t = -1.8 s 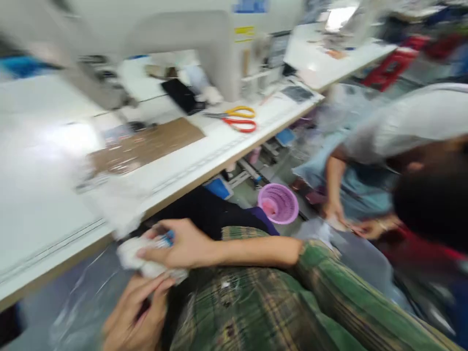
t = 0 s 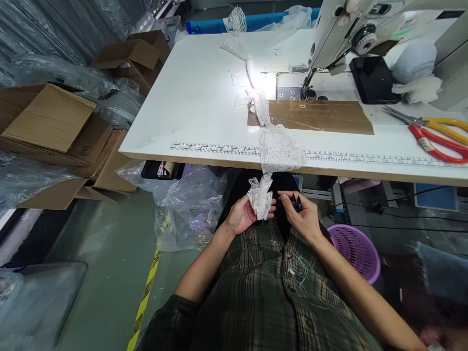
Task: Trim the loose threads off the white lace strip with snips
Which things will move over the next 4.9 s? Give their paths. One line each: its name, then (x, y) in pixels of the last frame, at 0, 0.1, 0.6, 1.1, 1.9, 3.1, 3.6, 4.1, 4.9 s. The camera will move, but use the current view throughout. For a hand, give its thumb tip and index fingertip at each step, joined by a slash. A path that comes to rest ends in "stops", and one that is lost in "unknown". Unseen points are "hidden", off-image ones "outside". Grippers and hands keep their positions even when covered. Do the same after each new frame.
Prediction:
white lace strip: (267, 175) (267, 177) (270, 183) (261, 175) (262, 177) (263, 181) (251, 206) (246, 222) (266, 181)
blue thread snips: (296, 204) (291, 201) (296, 205) (288, 205) (280, 192) (263, 206) (254, 201) (268, 225) (282, 202)
left hand: (253, 194)/(267, 198) (256, 195)/(267, 197) (251, 205)/(252, 194) (252, 196)/(253, 192) (252, 197)/(251, 189) (255, 206)/(256, 206) (248, 203)/(251, 205) (251, 212)/(253, 212) (266, 203)/(260, 209)
right hand: (283, 198)/(278, 195) (275, 198)/(273, 194) (283, 201)/(279, 202) (276, 200)/(271, 195) (266, 190)/(270, 182) (263, 201)/(266, 216) (255, 200)/(254, 211) (256, 231)/(261, 229) (264, 201)/(268, 191)

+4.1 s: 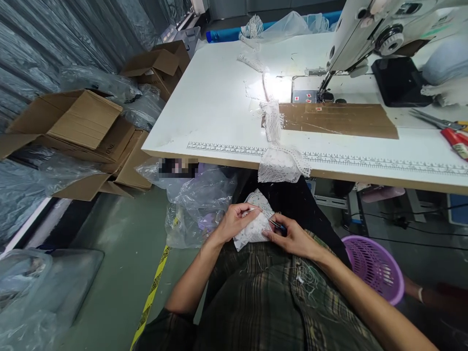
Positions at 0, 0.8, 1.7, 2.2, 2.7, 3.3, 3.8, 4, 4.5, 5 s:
white lace strip: (256, 222) (279, 182) (269, 178) (266, 179) (258, 214) (276, 185) (267, 180) (266, 181) (259, 205) (259, 209)
blue thread snips: (279, 227) (295, 203) (277, 204) (264, 198) (277, 210) (293, 204) (289, 227) (278, 204) (263, 191) (265, 194)
left hand: (261, 213)/(264, 213) (277, 204)/(270, 210) (268, 204)/(266, 203) (261, 201)/(262, 203) (266, 199)/(263, 194) (284, 227)/(277, 231) (268, 206)/(272, 206) (266, 202)/(265, 199) (262, 194)/(262, 197) (261, 196)/(261, 200)
right hand: (265, 232)/(271, 231) (276, 202)/(281, 192) (283, 199)/(277, 213) (265, 195)/(270, 209) (265, 214)/(271, 213) (277, 202)/(280, 202) (272, 232)/(271, 234) (281, 203)/(273, 209) (264, 189)/(271, 202) (267, 191)/(267, 202)

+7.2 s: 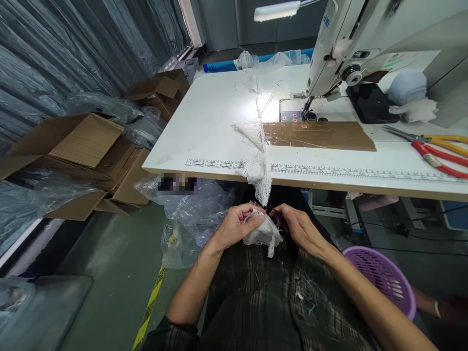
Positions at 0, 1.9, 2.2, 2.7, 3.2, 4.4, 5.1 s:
white lace strip: (262, 195) (266, 203) (260, 194) (260, 195) (258, 220) (268, 215) (265, 198)
blue thread snips: (275, 215) hidden (293, 226) (260, 206) (260, 209) (286, 244) (263, 213)
left hand: (268, 218)/(266, 217) (268, 247)/(288, 232) (269, 221)/(267, 211) (259, 214)/(261, 214) (258, 212)/(259, 218) (256, 232)/(269, 211) (263, 219)/(265, 218)
right hand: (281, 211)/(271, 221) (284, 321)/(306, 333) (277, 231)/(274, 224) (261, 206)/(271, 219) (259, 209)/(267, 219) (266, 247)/(268, 254) (264, 212)/(272, 225)

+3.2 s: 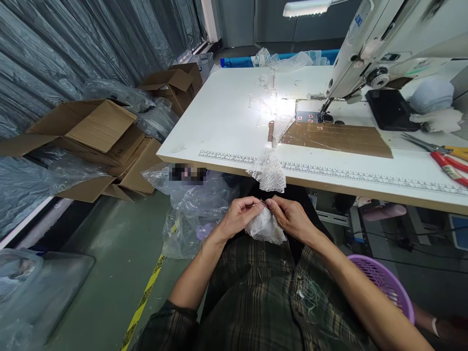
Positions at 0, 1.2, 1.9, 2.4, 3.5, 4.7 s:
white lace strip: (265, 214) (278, 210) (274, 194) (269, 220) (268, 218) (271, 199)
blue thread snips: (268, 205) (294, 240) (270, 209) (276, 209) (314, 216) (293, 226)
left hand: (267, 207)/(266, 213) (267, 224)/(279, 207) (271, 214)/(272, 214) (272, 213)/(272, 214) (258, 215)/(260, 211) (271, 258)/(260, 264)
right hand: (268, 204)/(274, 216) (274, 240)/(274, 248) (273, 208)/(279, 221) (278, 207)/(277, 217) (297, 215)/(293, 213) (276, 224)/(276, 227)

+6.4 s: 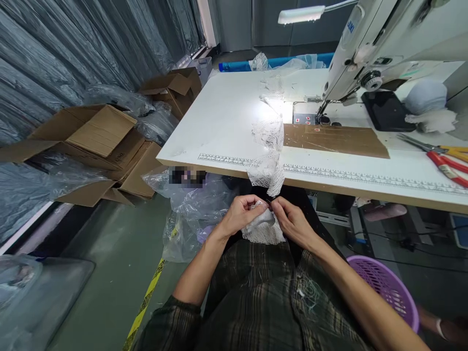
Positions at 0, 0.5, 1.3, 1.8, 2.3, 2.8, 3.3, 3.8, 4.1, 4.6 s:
white lace strip: (269, 187) (269, 179) (276, 196) (272, 196) (267, 217) (274, 188) (274, 194) (270, 195) (269, 194) (269, 219)
blue thread snips: (271, 206) (301, 212) (291, 231) (271, 214) (268, 213) (292, 219) (298, 224) (281, 219) (269, 213) (274, 212)
left hand: (272, 208)/(269, 212) (278, 197)/(271, 199) (278, 229)/(280, 225) (269, 219)/(269, 220) (268, 218)/(267, 222) (276, 200)/(272, 201) (284, 243)/(274, 217) (274, 223)/(273, 221) (271, 220)/(270, 221) (270, 218)/(272, 219)
right hand: (271, 208)/(276, 218) (285, 211)/(289, 212) (278, 232)/(275, 229) (272, 211)/(272, 226) (270, 214)/(273, 226) (279, 219)/(283, 220) (279, 223)/(278, 225) (284, 217)/(278, 226) (272, 214)/(275, 225) (275, 212)/(276, 224)

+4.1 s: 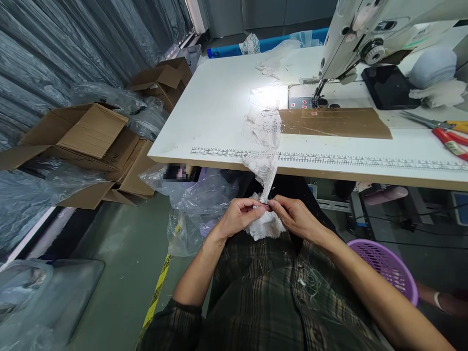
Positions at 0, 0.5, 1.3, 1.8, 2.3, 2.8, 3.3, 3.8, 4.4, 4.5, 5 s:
white lace strip: (266, 185) (266, 210) (270, 178) (264, 187) (264, 184) (262, 184) (264, 209) (265, 168) (264, 190) (264, 189) (264, 183)
blue thread snips: (267, 205) (272, 204) (296, 208) (292, 227) (278, 211) (266, 202) (268, 201) (300, 184) (291, 270) (288, 249) (268, 199)
left hand: (269, 211)/(269, 213) (268, 209)/(270, 210) (274, 199)/(270, 192) (266, 218)/(266, 204) (270, 212)/(266, 209) (268, 208)/(264, 209) (266, 208)/(264, 210) (265, 213)/(264, 196) (267, 223)/(272, 210) (271, 218)/(272, 210) (266, 204)/(267, 206)
right hand: (270, 205)/(274, 216) (273, 203)/(274, 215) (281, 210)/(287, 208) (278, 226)/(274, 226) (278, 214)/(275, 216) (268, 202)/(274, 214) (268, 208)/(271, 214) (282, 186)/(283, 183) (280, 283)/(290, 284) (278, 261)/(280, 259) (269, 197)/(276, 212)

